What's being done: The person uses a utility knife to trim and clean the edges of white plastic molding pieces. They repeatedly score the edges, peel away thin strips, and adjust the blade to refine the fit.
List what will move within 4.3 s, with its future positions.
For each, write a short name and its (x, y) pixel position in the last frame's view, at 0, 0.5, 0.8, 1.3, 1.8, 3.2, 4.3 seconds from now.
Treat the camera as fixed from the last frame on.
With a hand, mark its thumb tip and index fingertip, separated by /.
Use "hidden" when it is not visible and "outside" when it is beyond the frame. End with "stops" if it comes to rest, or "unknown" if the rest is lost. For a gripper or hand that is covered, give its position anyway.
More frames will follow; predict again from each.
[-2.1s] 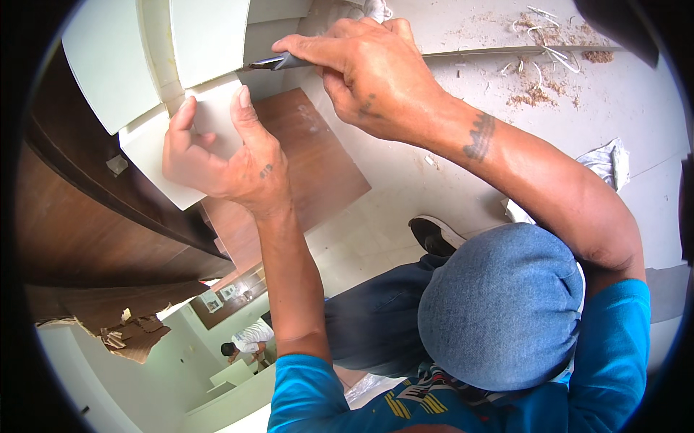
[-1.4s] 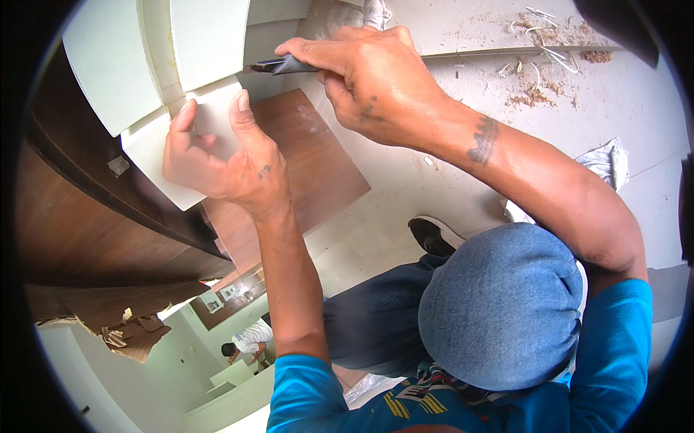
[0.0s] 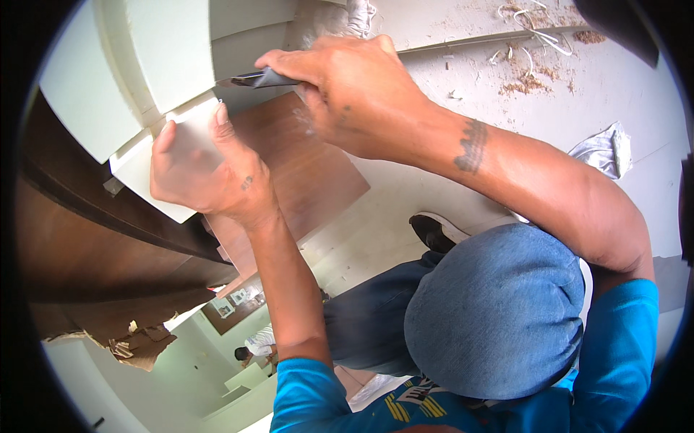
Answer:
black and gray utility knife: (282, 76) (274, 87) (279, 81) (279, 87) (265, 74) (449, 75) (493, 84)
left hand: (223, 105)/(171, 123) (219, 106)/(165, 125) (219, 107)/(165, 129) (220, 104)/(165, 131) (222, 103)/(167, 128) (242, 123)/(246, 110) (215, 91)/(221, 80)
right hand: (315, 87)/(274, 68) (313, 99)/(272, 81) (313, 92)/(273, 73) (320, 109)/(283, 87) (303, 91)/(268, 69) (471, 95)/(440, 58) (501, 105)/(494, 75)

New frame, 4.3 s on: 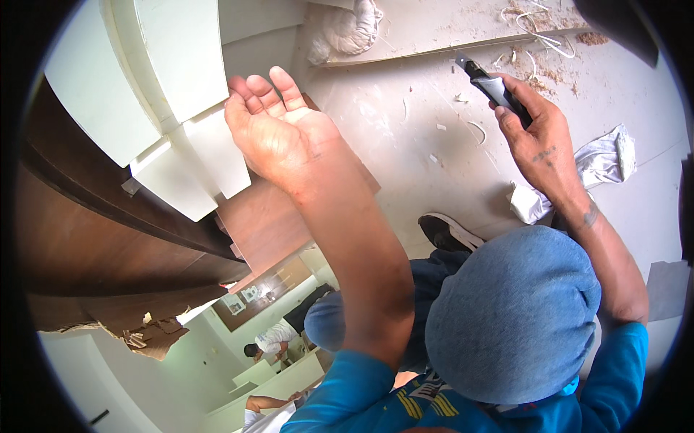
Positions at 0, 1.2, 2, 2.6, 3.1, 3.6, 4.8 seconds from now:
black and gray utility knife: (496, 90) (613, 102) (372, 262) (339, 94) (320, 91) (310, 87) (317, 84)
left hand: (230, 100)/(235, 89) (267, 92)/(271, 87) (268, 55)/(270, 43) (282, 111)/(262, 56) (275, 80)/(271, 54) (261, 78)/(261, 56) (276, 74)/(276, 53)
right hand: (504, 111)/(497, 80) (597, 96)/(599, 66) (190, 209)/(316, 31) (314, 105)/(326, 60) (294, 93)/(303, 48) (290, 90)/(295, 53) (301, 93)/(305, 42)

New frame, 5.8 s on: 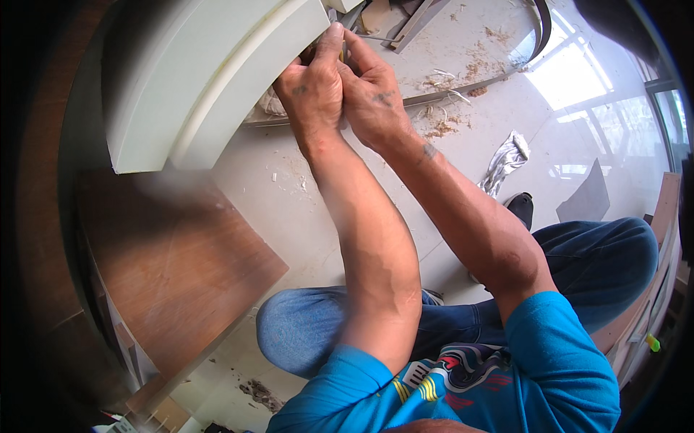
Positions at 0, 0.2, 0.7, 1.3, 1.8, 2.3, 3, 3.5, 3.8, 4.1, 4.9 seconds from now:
black and gray utility knife: (343, 63) (341, 63) (355, 70) (341, 62) (340, 62) (339, 65) (340, 64) (342, 64) (387, 89) (434, 76) (470, 51)
left hand: (337, 24)/(321, 16) (337, 26)/(321, 20) (354, 33)/(342, 25) (335, 26)/(322, 23) (336, 26)/(321, 22) (334, 32)/(322, 27) (341, 15)/(320, 15) (340, 29)/(329, 23) (359, 27)/(360, 25) (340, 13)/(342, 5) (290, 114)/(300, 109)
right hand: (328, 56)/(327, 32) (327, 56)/(324, 33) (340, 60)/(338, 34) (327, 58)/(323, 34) (326, 57)/(323, 31) (326, 62)/(325, 35) (326, 56)/(320, 32) (330, 56)/(329, 30) (383, 72)/(384, 46) (421, 61)/(426, 43) (436, 37)/(429, 27)

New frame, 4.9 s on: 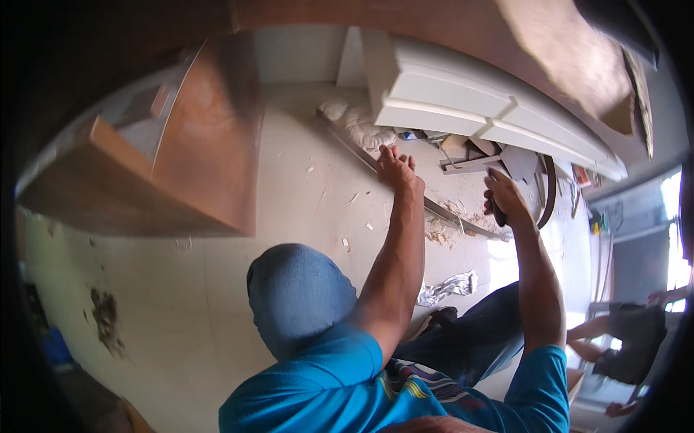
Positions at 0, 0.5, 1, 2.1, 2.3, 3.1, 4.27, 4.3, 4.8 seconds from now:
black and gray utility knife: (496, 200) (495, 211) (499, 209) (499, 208) (494, 205) (496, 210) (499, 211) (499, 210) (477, 200)
left hand: (382, 145)/(387, 149) (407, 80)/(389, 63) (367, 79)/(365, 80) (400, 100)/(390, 83) (412, 99)/(395, 86) (402, 102)/(373, 94) (400, 109)/(385, 108) (403, 109)/(385, 110) (408, 112)/(382, 108)
right hand: (486, 180)/(485, 173) (484, 200)/(484, 191) (486, 196)/(489, 185) (488, 192)/(491, 180) (484, 191)/(486, 179) (485, 190)/(487, 183) (490, 188)/(489, 182) (489, 188)/(489, 182) (466, 183)/(460, 180)

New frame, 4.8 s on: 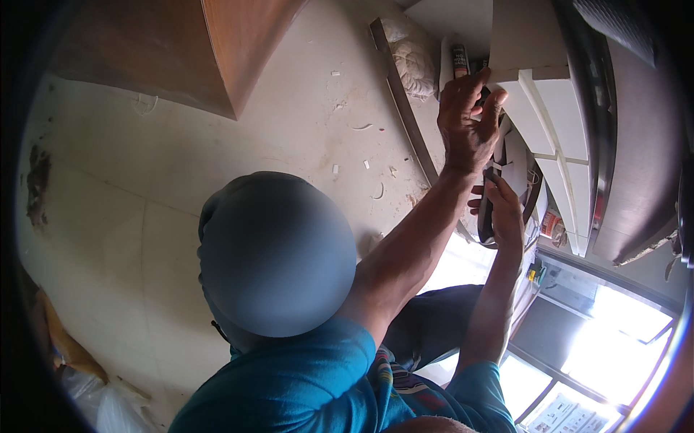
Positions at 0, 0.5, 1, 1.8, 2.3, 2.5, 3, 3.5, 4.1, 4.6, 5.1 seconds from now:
black and gray utility knife: (488, 204) (446, 157) (440, 77) (404, 119) (329, 86) (338, 86) (410, 102) (393, 97) (434, 55) (430, 46) (436, 44)
left hand: (507, 97)/(485, 73) (388, 45)/(388, 46) (442, 54)/(425, 44) (474, 49)/(474, 57) (456, 42)/(450, 45) (450, 45)/(447, 52) (466, 62)/(467, 74) (440, 19)/(435, 19) (426, 58)/(435, 28) (408, 44)/(422, 31) (425, 47)/(436, 34)
right hand: (489, 184)/(481, 176) (466, 137)/(449, 131) (458, 80)/(456, 70) (416, 106)/(414, 102) (376, 72)/(363, 61) (379, 74)/(364, 65) (424, 85)/(417, 74) (430, 89)/(427, 77) (464, 66)/(466, 61) (465, 57)/(472, 49) (469, 64)/(477, 55)

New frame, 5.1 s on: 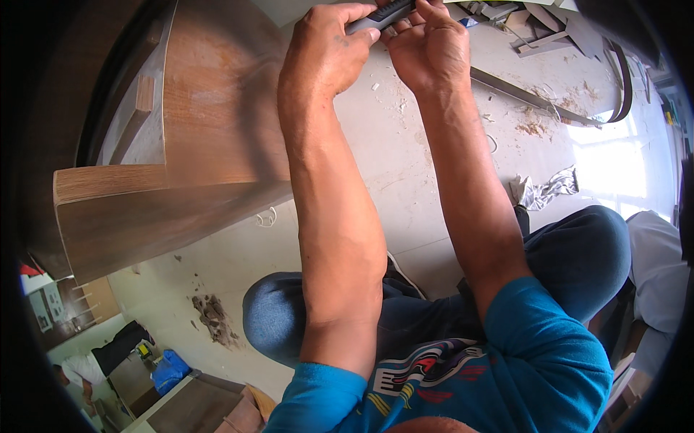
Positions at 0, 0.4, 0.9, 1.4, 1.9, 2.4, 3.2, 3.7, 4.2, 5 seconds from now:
black and gray utility knife: (382, 17) (383, 17) (390, 20) (393, 23) (394, 16) (396, 25) (392, 13) (394, 14) (400, 22) (393, 21)
left hand: (377, 31)/(373, 11) (376, 33)/(373, 9) (381, 39)/(380, 15) (385, 43)/(382, 19) (374, 27)/(378, 21) (379, 33)/(390, 24) (370, 19)/(377, 14) (372, 24)/(378, 19) (389, 34)/(396, 30) (380, 39)/(386, 18)
right hand: outside outside (428, 1)/outside (427, 3)/outside (431, 0)/outside (436, 10)/outside outside (433, 3)/outside (431, 2)/outside (425, 2)/outside

